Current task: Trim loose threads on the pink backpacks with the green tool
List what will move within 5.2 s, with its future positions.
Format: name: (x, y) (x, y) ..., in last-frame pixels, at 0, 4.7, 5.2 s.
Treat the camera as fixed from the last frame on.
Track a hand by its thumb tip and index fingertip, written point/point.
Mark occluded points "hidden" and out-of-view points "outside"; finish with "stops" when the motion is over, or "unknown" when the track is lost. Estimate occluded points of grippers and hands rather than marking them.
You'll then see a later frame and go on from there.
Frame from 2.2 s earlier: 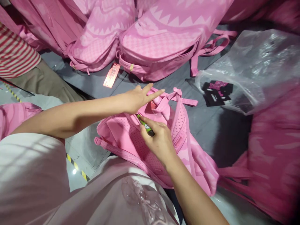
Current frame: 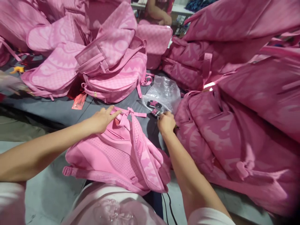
pink backpack: (117, 153) (149, 41) (149, 41)
pink backpack: (108, 41) (103, 49) outside
left hand: (102, 123)/(120, 111) (120, 71)/(117, 44) unknown

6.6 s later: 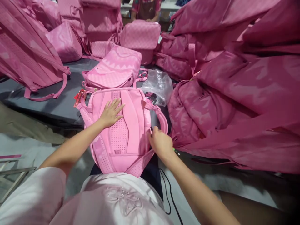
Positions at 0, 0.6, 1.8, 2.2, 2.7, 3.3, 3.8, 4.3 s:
green thread trimming tool: (175, 151) hidden (158, 128) (154, 126) (153, 123) (151, 120) (153, 124) (157, 147)
pink backpack: (121, 130) (119, 127) (118, 121) (120, 119) (121, 118) (120, 117) (120, 122) (134, 135)
left hand: (122, 117)/(124, 106) (136, 107)/(130, 103) (138, 124)/(136, 119) (139, 121)/(134, 123) (139, 119)/(136, 123) (139, 118)/(136, 123) (135, 120)/(132, 114) (138, 134)/(127, 127)
right hand: (144, 133)/(146, 132) (143, 136)/(149, 134) (149, 120)/(147, 124) (144, 120)/(144, 124) (142, 118)/(144, 123) (141, 117)/(143, 122) (143, 121)/(144, 125) (141, 131)/(141, 124)

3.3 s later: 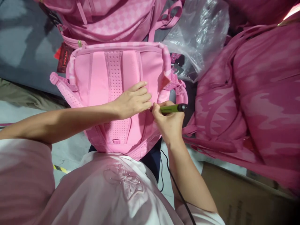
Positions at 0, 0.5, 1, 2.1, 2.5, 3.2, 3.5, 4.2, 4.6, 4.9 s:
green thread trimming tool: (170, 109) (171, 116) (181, 194) (145, 123) (141, 116) (133, 112) (134, 113) (132, 113) (129, 114) (123, 110)
pink backpack: (120, 99) (119, 104) (137, 146) (126, 130) (127, 125) (126, 120) (126, 119) (125, 121) (126, 124) (130, 125)
left hand: (150, 102)/(143, 107) (141, 103)/(139, 94) (144, 148)/(126, 131) (125, 102)/(143, 67) (124, 96)/(146, 72) (127, 99)/(144, 69) (128, 98)/(144, 69) (127, 99)/(142, 70) (117, 103)/(130, 63) (107, 97)/(129, 64)
right hand: (152, 103)/(154, 111) (154, 109)/(155, 113) (151, 148)/(157, 154) (131, 115)/(135, 110) (128, 118)/(128, 108) (128, 112)/(125, 106) (126, 112)/(126, 107) (122, 111)/(122, 108) (121, 113)/(120, 107) (116, 110)/(115, 103)

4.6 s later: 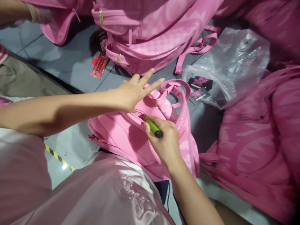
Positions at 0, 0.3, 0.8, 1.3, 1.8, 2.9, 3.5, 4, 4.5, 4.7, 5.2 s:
green thread trimming tool: (152, 126) (147, 121) (148, 126) (145, 122) (137, 114) (138, 115) (236, 124) (208, 94) (232, 98) (249, 113) (205, 144)
pink backpack: (145, 134) (149, 137) (149, 137) (152, 138) (151, 137) (149, 136) (147, 134) (143, 134) (143, 136) (144, 139) (147, 139)
black and pink tag: (198, 95) (198, 95) (198, 95) (198, 95) (198, 95) (198, 95) (198, 95) (201, 92) (213, 88) (207, 93) (186, 119)
left hand: (140, 112)/(163, 80) (132, 105)/(161, 80) (132, 101)/(162, 82) (124, 97)/(160, 78) (125, 97)/(157, 81) (127, 96)/(156, 82) (127, 94)/(155, 82) (126, 91)/(155, 82) (127, 95)/(154, 82) (126, 93)/(156, 81) (159, 118)/(162, 102)
right hand: (144, 123)/(144, 117) (140, 119)/(140, 112) (140, 125)/(137, 118) (140, 120)/(138, 111) (133, 114)/(130, 107) (133, 113)/(129, 108) (204, 103)/(193, 99) (196, 95)/(214, 92) (222, 93)/(224, 91) (219, 98)/(225, 96) (187, 122)/(186, 119)

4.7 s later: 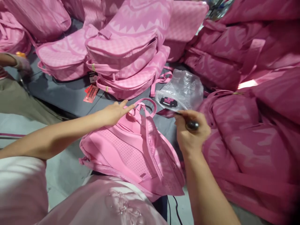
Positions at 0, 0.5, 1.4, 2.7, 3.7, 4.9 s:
green thread trimming tool: (191, 124) (167, 148) (184, 115) (120, 131) (110, 117) (165, 176)
pink backpack: (132, 153) (131, 150) (131, 150) (127, 152) (126, 155) (128, 150)
black and pink tag: (166, 113) (153, 132) (128, 121) hidden hidden hidden
left hand: (114, 115)/(136, 105) (139, 133)/(139, 121) (129, 120)/(130, 121) (108, 129)/(102, 115) (106, 127)/(103, 116) (110, 134)/(111, 125)
right hand: (174, 116)/(177, 114) (156, 134)/(153, 132) (175, 102)/(173, 109) (119, 130)/(121, 131) (110, 120)/(109, 120) (155, 177)/(147, 170)

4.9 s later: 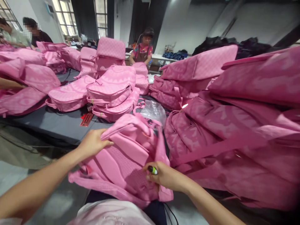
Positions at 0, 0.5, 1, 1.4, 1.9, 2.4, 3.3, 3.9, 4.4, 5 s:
green thread trimming tool: (152, 170) (187, 39) (164, 102) (163, 106) (154, 125) (159, 177) (175, 183) (150, 172) (148, 154) (152, 164)
pink backpack: (124, 159) outside (140, 80) stops
pink backpack: (112, 84) (112, 84) (112, 84) (116, 85) (110, 63) (128, 159) (129, 152) (122, 147) (120, 144) (124, 151)
right hand: (146, 172)/(141, 170) (175, 45)/(176, 32) (159, 96)/(158, 99) (159, 99)/(157, 101) (148, 117)/(146, 115) (153, 164)/(152, 159) (160, 175)/(156, 165) (146, 171)/(145, 164) (143, 150)/(146, 142) (147, 157)/(151, 149)

